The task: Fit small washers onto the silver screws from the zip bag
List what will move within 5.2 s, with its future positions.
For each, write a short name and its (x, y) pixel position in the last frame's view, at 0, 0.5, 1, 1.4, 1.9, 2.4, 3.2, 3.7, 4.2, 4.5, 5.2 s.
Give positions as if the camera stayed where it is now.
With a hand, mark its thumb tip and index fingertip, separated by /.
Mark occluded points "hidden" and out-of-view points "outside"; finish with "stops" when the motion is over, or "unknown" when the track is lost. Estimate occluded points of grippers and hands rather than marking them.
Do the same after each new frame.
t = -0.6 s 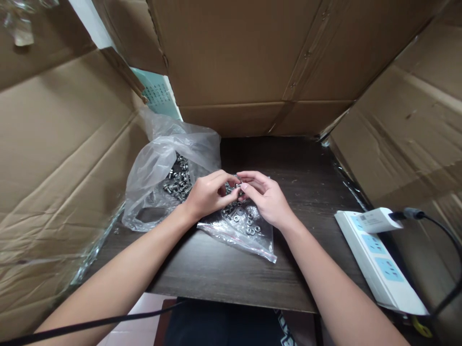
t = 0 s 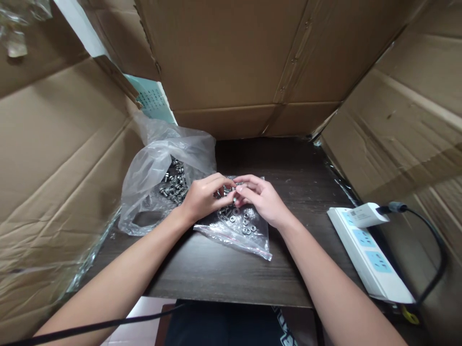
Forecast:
right hand: (234, 186)/(233, 184) (239, 180)/(237, 180) (235, 185)/(232, 180) (236, 189)/(238, 173) (236, 182)/(238, 174) (233, 191)/(234, 174) (235, 182)/(233, 193) (235, 184)/(236, 179) (232, 187)/(231, 187) (233, 189)/(232, 183) (238, 179)/(236, 182)

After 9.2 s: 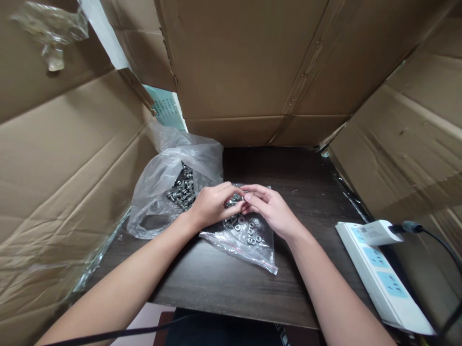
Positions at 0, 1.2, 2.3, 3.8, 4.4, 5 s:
right hand: (243, 195)/(239, 190) (244, 196)/(243, 182) (244, 193)/(239, 191) (242, 195)/(240, 189) (241, 191)/(239, 205) (242, 200)/(237, 188)

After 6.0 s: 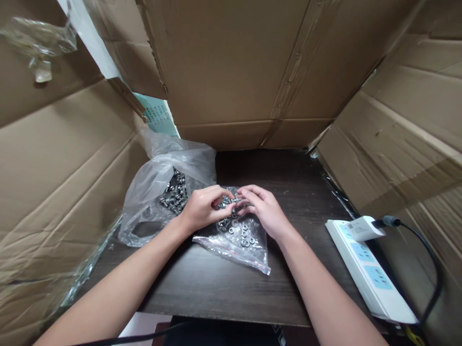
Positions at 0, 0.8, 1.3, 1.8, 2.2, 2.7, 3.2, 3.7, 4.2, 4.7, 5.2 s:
right hand: (239, 190)/(238, 194) (236, 195)/(232, 193) (232, 205)/(229, 197) (236, 191)/(236, 207) (239, 189)/(238, 204) (236, 195)/(230, 194) (233, 203)/(228, 195) (237, 194)/(233, 190) (232, 203)/(227, 194) (234, 192)/(232, 212) (238, 189)/(233, 206)

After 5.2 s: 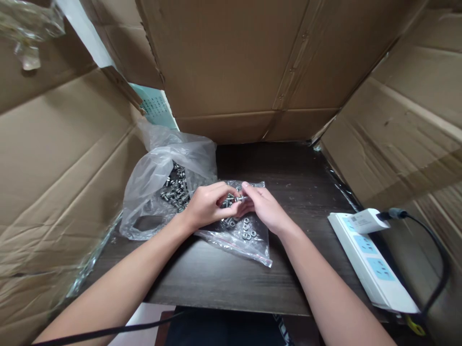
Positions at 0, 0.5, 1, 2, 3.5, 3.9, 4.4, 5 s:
small silver screw with washer: (240, 199) (237, 195) (234, 196) (237, 196) (235, 196) (237, 193) stops
right hand: (238, 182)/(233, 200) (236, 190)/(231, 184) (231, 195)/(229, 191) (237, 185)/(233, 192) (233, 193)/(229, 190) (236, 182)/(234, 201) (236, 184)/(233, 199) (235, 193)/(233, 184)

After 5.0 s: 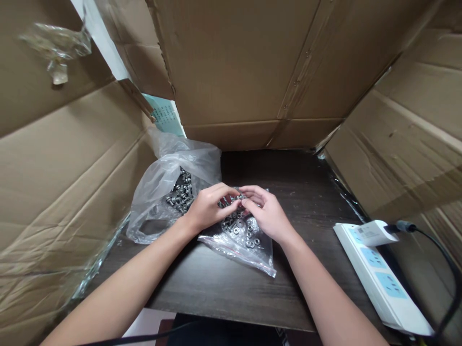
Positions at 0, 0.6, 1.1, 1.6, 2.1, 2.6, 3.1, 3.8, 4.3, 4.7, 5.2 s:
left hand: (238, 202)/(239, 197) (241, 203)/(242, 198) (239, 202)/(240, 197) (241, 204)/(242, 200) (240, 201)/(240, 198) (239, 203)/(241, 200) (241, 205)/(242, 201) (240, 203)/(245, 180) (239, 203)/(244, 182) (238, 202)/(243, 179) (238, 204)/(240, 175)
right hand: (239, 200)/(238, 190) (243, 191)/(239, 195) (240, 197)/(237, 191) (245, 189)/(240, 196) (241, 195)/(240, 190) (241, 201)/(241, 190) (241, 198)/(239, 191) (240, 197)/(237, 190) (243, 191)/(240, 194) (239, 199)/(241, 188) (240, 194)/(239, 191)

